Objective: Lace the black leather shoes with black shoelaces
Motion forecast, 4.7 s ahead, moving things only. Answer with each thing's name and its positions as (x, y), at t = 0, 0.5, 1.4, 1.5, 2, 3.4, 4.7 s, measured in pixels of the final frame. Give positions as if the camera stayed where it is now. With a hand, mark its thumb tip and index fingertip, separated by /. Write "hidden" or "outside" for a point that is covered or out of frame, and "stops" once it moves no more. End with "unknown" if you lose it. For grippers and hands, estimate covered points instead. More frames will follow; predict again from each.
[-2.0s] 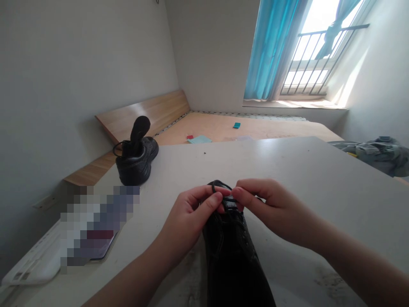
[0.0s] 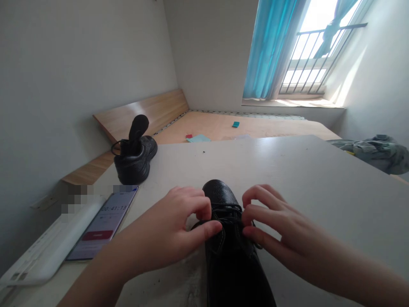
black shoelace: (230, 220) (229, 222) (235, 221) (236, 221) (231, 208) (228, 205) (234, 216)
left hand: (220, 219)/(204, 230) (217, 220)/(209, 247) (232, 207)/(231, 219) (231, 207)/(232, 217) (229, 211)/(226, 211) (231, 207)/(230, 212) (218, 217)/(227, 223)
right hand: (244, 226)/(248, 233) (248, 235)/(264, 245) (241, 238)/(241, 243) (240, 234)/(244, 242) (231, 213)/(233, 217) (231, 204)/(244, 211) (235, 211)/(235, 224)

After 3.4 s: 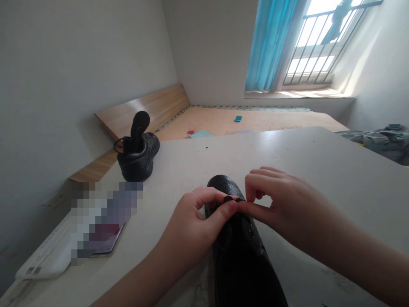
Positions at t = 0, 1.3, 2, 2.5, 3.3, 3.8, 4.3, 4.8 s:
black shoelace: (234, 200) (241, 211) (240, 216) (244, 208) (235, 213) (237, 210) (238, 214) (237, 205)
left hand: (238, 202)/(236, 208) (224, 212)/(234, 219) (227, 212)/(239, 220) (230, 213)/(244, 221) (214, 217)/(219, 222) (231, 223)/(225, 230) (228, 212)/(209, 230) (226, 206)/(205, 221)
right hand: (237, 199)/(251, 206) (241, 206)/(242, 219) (237, 214)/(241, 219) (238, 211)/(237, 214) (239, 195)/(249, 208) (241, 200)/(247, 219) (237, 196)/(254, 209) (242, 194)/(259, 202)

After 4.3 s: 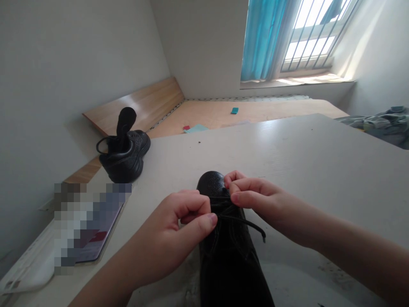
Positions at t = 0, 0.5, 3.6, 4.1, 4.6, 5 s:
black leather shoe: (228, 243) (228, 243) (351, 141) (405, 143) stops
black shoelace: (226, 215) (221, 207) (350, 112) (389, 112) stops
black leather shoe: (125, 159) (125, 159) (125, 159) (127, 150) (140, 153) (206, 177)
black shoelace: (101, 146) (101, 146) (101, 146) (101, 146) (117, 139) (186, 164)
black insole: (126, 123) (126, 123) (126, 123) (126, 123) (139, 129) (204, 145)
left hand: (213, 215)/(192, 236) (212, 208)/(189, 226) unknown
right hand: (222, 196)/(243, 209) (229, 193)/(249, 200) (375, 153)/(380, 145) unknown

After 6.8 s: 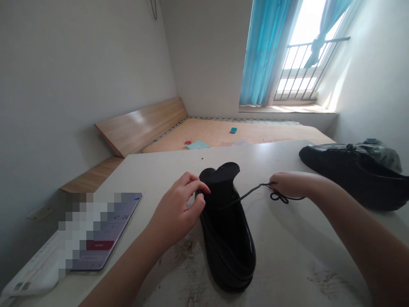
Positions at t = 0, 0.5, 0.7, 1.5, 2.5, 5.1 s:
black leather shoe: (226, 232) (225, 234) (225, 234) (217, 239) hidden (235, 244)
black shoelace: (273, 191) (261, 210) (284, 196) stops
black insole: (224, 186) (224, 186) (222, 180) (255, 221) (240, 255) (322, 281)
left hand: (202, 193)/(209, 197) (202, 194)/(213, 191) (203, 193)/(209, 178) (199, 193)/(205, 181) (209, 272)/(231, 201) (232, 194)/(214, 211)
right hand: (264, 190)/(270, 193) (260, 197)/(253, 189) (235, 176)/(230, 177) (236, 188)/(245, 202) (237, 214)/(236, 237) (250, 224)/(255, 236)

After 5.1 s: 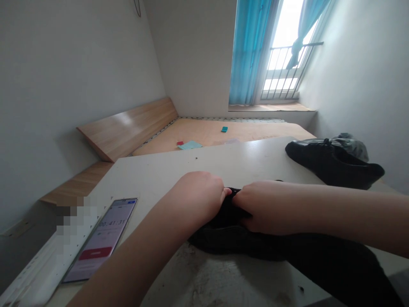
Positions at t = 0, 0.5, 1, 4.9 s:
black leather shoe: (233, 235) (233, 235) (237, 234) (243, 248)
black insole: (307, 252) (294, 244) (289, 229) hidden
left hand: (228, 189)/(212, 206) (229, 190)/(214, 205) (228, 190)/(215, 204) (228, 197)/(218, 219)
right hand: (246, 215)/(251, 225) (224, 216)/(228, 219) (242, 215)/(245, 220) unknown

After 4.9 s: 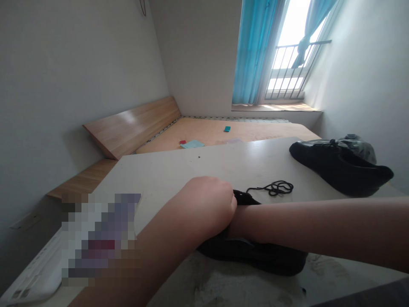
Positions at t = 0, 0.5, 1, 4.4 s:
black leather shoe: (246, 247) (250, 250) (263, 241) (234, 225)
left hand: (232, 196)/(221, 217) (233, 198)/(223, 216) (247, 201)/(232, 212) (249, 271)/(258, 264)

